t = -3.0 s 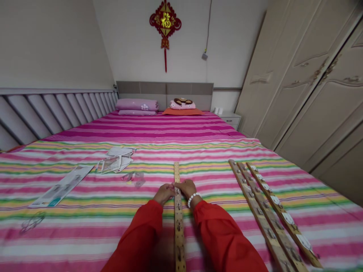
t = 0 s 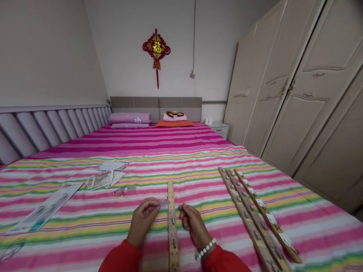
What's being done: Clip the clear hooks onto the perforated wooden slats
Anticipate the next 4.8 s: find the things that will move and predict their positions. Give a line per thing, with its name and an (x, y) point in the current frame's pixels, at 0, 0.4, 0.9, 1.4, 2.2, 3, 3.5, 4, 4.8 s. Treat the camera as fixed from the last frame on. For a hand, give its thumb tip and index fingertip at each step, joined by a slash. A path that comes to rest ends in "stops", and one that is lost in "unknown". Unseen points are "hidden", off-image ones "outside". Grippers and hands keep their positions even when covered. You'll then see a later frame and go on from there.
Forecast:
clear plastic hook: (163, 202) (175, 210) (172, 207) (171, 210) (169, 210) (171, 206) (172, 194) (172, 199) (172, 203)
left hand: (159, 206)/(158, 206) (172, 214)/(171, 214) (173, 212)/(169, 202) (173, 213)/(169, 205) (169, 209)/(171, 212) (167, 206)/(165, 209) (171, 195)/(170, 197) (171, 201)/(169, 203) (171, 203)/(168, 205)
right hand: (184, 202)/(179, 208) (180, 206)/(178, 204) (176, 207)/(178, 211) (174, 209)/(175, 212) (172, 216)/(166, 216) (173, 210)/(173, 211) (173, 194)/(175, 196) (174, 200)/(174, 200) (174, 203)/(175, 201)

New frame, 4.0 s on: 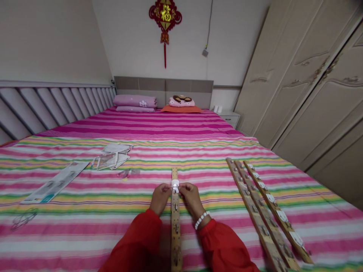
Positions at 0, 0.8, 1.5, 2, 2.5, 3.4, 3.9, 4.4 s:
right hand: (178, 187)/(177, 187) (178, 189)/(178, 188) (178, 189)/(173, 183) (176, 191)/(169, 185) (175, 194)/(172, 178) unknown

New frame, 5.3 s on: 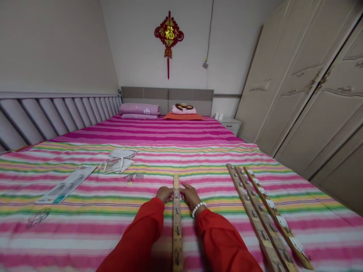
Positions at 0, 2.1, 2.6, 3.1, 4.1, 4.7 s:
clear plastic hook: (139, 176) (139, 176) (139, 176) (139, 176) (156, 178) (179, 182)

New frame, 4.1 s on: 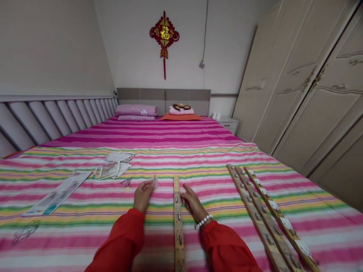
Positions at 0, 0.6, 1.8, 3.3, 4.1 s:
clear plastic hook: (154, 182) (179, 186) (184, 189) (179, 181) (177, 184)
left hand: (155, 182)/(152, 182) (175, 188)/(176, 184) (184, 186)/(183, 186) (177, 179)/(175, 177) (177, 183)/(175, 184)
right hand: (181, 192)/(183, 184) (191, 184)/(184, 186) (189, 190)/(190, 191) (182, 183)/(184, 184) (180, 185)/(182, 190)

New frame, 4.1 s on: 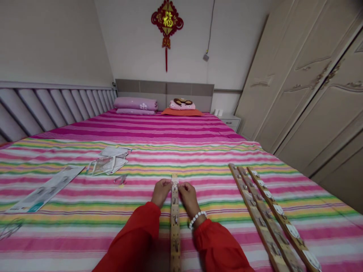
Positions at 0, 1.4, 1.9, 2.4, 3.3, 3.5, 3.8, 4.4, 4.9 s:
left hand: (175, 182)/(173, 183) (174, 183)/(170, 186) (176, 184)/(170, 185) (174, 181)/(169, 187) (177, 206)/(170, 195) (176, 200)/(170, 195) (175, 191)/(168, 196) (173, 197)/(169, 199) (174, 196)/(168, 199)

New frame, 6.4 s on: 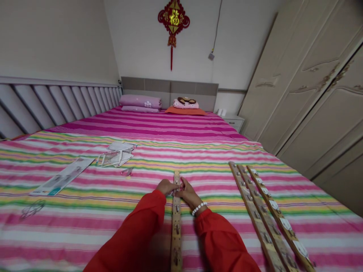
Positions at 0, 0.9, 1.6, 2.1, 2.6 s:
clear plastic hook: (126, 172) (126, 172) (126, 170) (126, 169) (155, 165)
right hand: (173, 194)/(178, 175) (180, 193)/(179, 178) (181, 189)/(181, 183) (182, 189)/(181, 183) (184, 186)/(183, 182)

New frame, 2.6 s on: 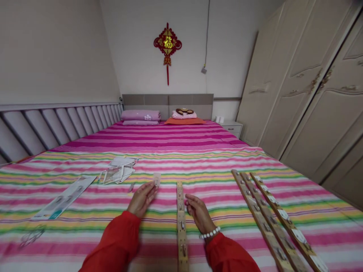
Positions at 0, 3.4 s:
clear plastic hook: (157, 180) (179, 186)
left hand: (154, 185)/(152, 183) (176, 186)/(176, 189)
right hand: (187, 199)/(186, 196) (182, 185)/(185, 185)

